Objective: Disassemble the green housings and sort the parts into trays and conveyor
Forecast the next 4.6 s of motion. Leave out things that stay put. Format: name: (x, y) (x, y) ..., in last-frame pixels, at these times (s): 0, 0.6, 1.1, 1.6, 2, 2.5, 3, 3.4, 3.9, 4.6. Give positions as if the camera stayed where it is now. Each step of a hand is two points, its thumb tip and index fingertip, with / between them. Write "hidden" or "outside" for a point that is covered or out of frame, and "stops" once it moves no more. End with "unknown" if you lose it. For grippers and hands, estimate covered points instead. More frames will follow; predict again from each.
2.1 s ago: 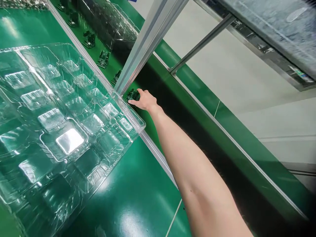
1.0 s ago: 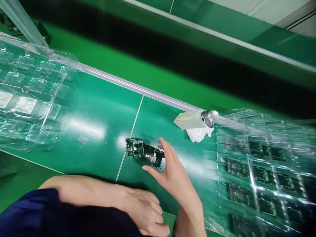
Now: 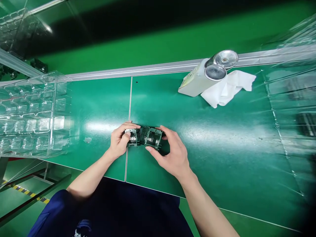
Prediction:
green plastic housing: (132, 136) (132, 140) (132, 141) (134, 142) (132, 150) (129, 153) (134, 157) (133, 158) (126, 156) (125, 161)
green plastic housing: (154, 138) (151, 139) (152, 139) (151, 145) (149, 162) (146, 165) (156, 159) (155, 160) (149, 159) (145, 165)
left hand: (131, 130)/(138, 129) (135, 134)/(140, 132) (138, 137)/(139, 137) (133, 152)/(132, 128) (131, 165)/(135, 135) (128, 167)/(129, 135) (132, 168)/(132, 142) (132, 170)/(132, 142) (128, 170)/(123, 140) (124, 176)/(122, 146)
right hand: (147, 144)/(156, 125) (147, 145)/(155, 127) (146, 145)/(155, 128) (148, 152)/(155, 133) (144, 167)/(154, 144) (142, 170)/(147, 148) (147, 164)/(161, 137) (149, 166)/(160, 138) (148, 168)/(157, 139) (145, 175)/(153, 144)

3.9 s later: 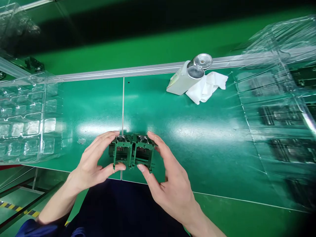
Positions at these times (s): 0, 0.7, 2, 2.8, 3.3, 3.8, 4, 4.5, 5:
green plastic housing: (121, 152) (120, 157) (115, 153) (115, 131) (130, 146) hidden outside outside outside
green plastic housing: (143, 152) (140, 159) (185, 166) (169, 134) (143, 150) hidden hidden hidden outside
left hand: (124, 165)/(118, 135) (121, 170)/(117, 143) (114, 166)/(108, 158) (98, 123)/(124, 126) (128, 152)/(129, 134) (131, 116)/(130, 101) (136, 112)/(133, 96) (135, 112)/(133, 98) (136, 109)/(134, 97)
right hand: (142, 161)/(150, 132) (140, 168)/(146, 138) (178, 174)/(186, 163) (182, 138)/(172, 115) (131, 158)/(136, 136) unknown

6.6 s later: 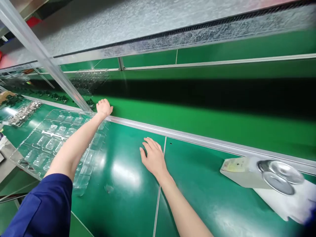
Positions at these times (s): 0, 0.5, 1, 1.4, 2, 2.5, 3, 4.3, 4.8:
green plastic housing: (105, 107) (102, 104) (118, 105) (151, 212) outside outside outside outside outside
green plastic housing: (91, 105) (86, 100) (108, 101) (128, 187) (169, 234) (170, 233) outside outside outside
left hand: (112, 107)/(107, 103) (108, 101)/(100, 99) (119, 103)/(109, 102) (141, 205)/(134, 188) (156, 233)/(155, 191) (166, 222)/(175, 225) (168, 228)/(178, 233) outside/(168, 220) outside/(166, 222)
right hand: (142, 147)/(139, 144) (146, 148)/(142, 147) (144, 144)/(141, 146) (167, 204)/(168, 186) outside outside outside outside outside

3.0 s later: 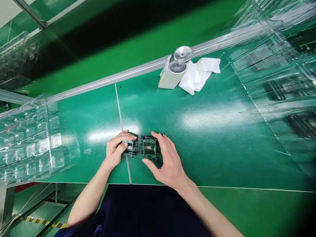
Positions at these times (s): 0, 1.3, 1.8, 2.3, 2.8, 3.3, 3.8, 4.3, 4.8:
green plastic housing: (150, 147) (139, 158) (135, 161) (148, 161) (145, 159) (140, 162) (140, 166) (144, 171) (152, 166)
green plastic housing: (130, 146) (125, 152) (123, 155) (131, 164) (129, 158) (124, 159) (124, 162) (126, 165) (108, 145)
left hand: (127, 141)/(134, 140) (130, 166)/(126, 137) (127, 169)/(123, 139) (139, 178)/(127, 145) (134, 170)/(126, 140) (129, 173)/(117, 143) (130, 177)/(118, 144) (134, 182)/(123, 146) (104, 158)/(114, 173)
right hand: (143, 155)/(157, 133) (137, 164)/(140, 140) (135, 168)/(137, 144) (148, 174)/(147, 141) (143, 171)/(148, 139) (145, 172)/(144, 142) (144, 176)/(145, 145) (145, 179)/(146, 151) (166, 184)/(147, 205)

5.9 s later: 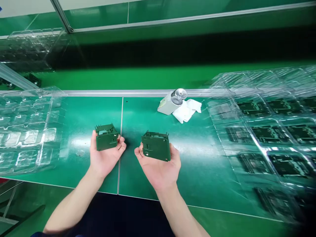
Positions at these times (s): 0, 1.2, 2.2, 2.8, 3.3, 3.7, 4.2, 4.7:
green plastic housing: (157, 146) (208, 154) (283, 75) hidden hidden hidden hidden hidden
green plastic housing: (107, 138) (186, 139) (265, 83) hidden hidden hidden hidden hidden
left hand: (94, 127)/(113, 132) (125, 135)/(126, 121) (139, 118)/(137, 106) (140, 115)/(137, 104) (132, 108)/(132, 101) (132, 108)/(132, 102) (129, 112)/(131, 105) (127, 112)/(130, 105)
right hand: (170, 141)/(150, 135) (193, 153)/(207, 135) (264, 66)/(287, 60) (245, 62)/(287, 24) (128, 110)/(125, 105) (129, 109)/(126, 105) (128, 113)/(125, 108) (128, 113)/(124, 108)

